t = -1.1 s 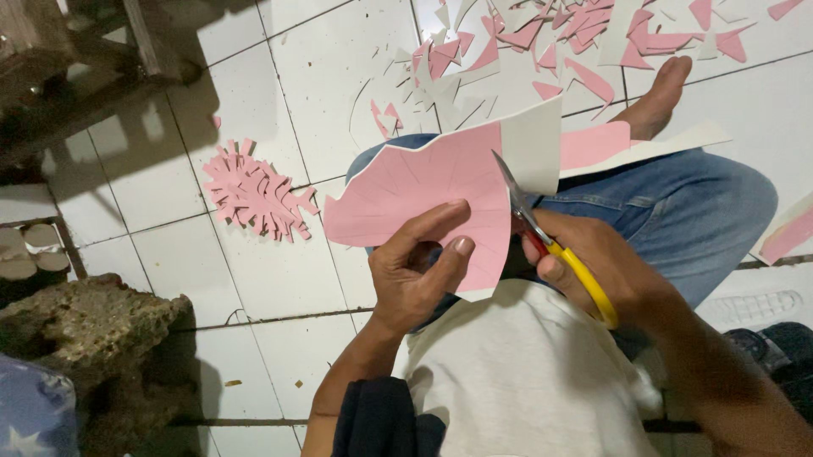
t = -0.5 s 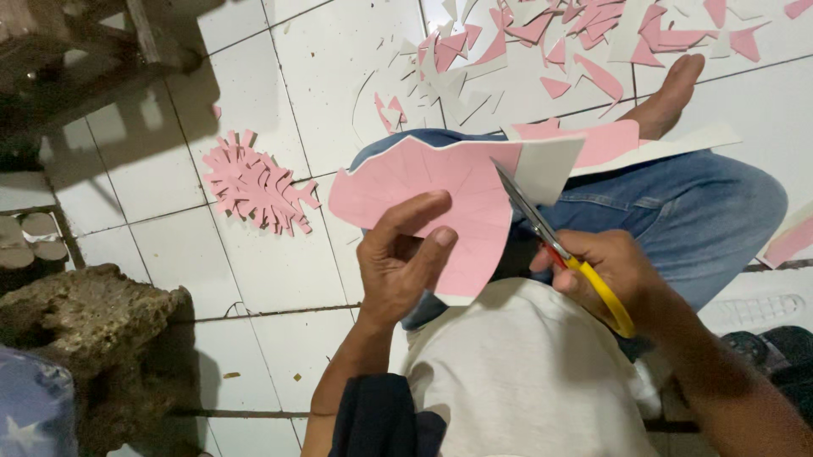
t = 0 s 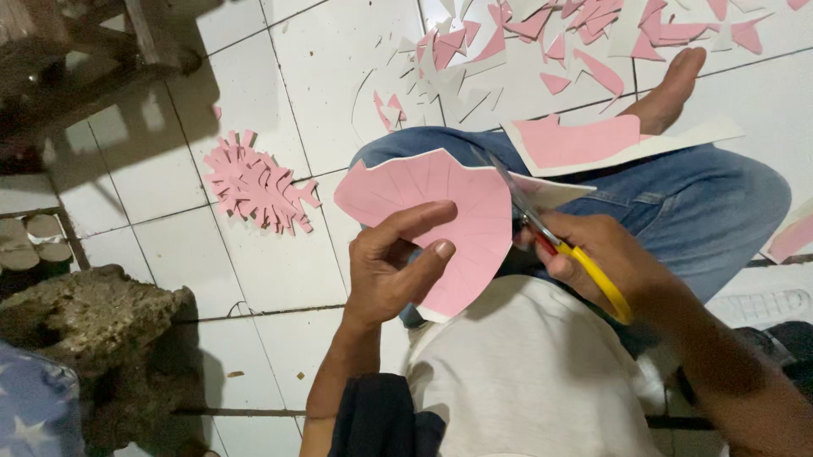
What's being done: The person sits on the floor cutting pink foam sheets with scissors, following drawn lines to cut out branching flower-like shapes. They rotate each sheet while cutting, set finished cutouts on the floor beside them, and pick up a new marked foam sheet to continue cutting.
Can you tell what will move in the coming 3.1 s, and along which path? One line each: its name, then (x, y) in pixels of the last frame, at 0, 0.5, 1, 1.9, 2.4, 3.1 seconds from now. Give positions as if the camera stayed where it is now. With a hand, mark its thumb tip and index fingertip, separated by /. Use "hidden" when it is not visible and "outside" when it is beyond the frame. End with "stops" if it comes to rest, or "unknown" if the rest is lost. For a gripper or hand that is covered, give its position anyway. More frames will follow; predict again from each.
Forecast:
scissors with yellow and red handles: (549, 236) (565, 239) (551, 249) (555, 258) (572, 234) (619, 184)
pink foam sheet with drawn lines: (434, 218) (444, 231) (447, 247) (453, 252) (466, 259) (494, 205)
left hand: (443, 247)/(443, 212) (440, 254)/(447, 231) (438, 267)/(454, 236) (443, 272)/(460, 243) (459, 283)/(478, 256) (462, 249)/(473, 212)
right hand: (548, 259)/(532, 247) (567, 262)/(552, 262) (559, 278)/(543, 266) (547, 292)/(541, 264) (561, 266)/(551, 266) (574, 227)/(563, 210)

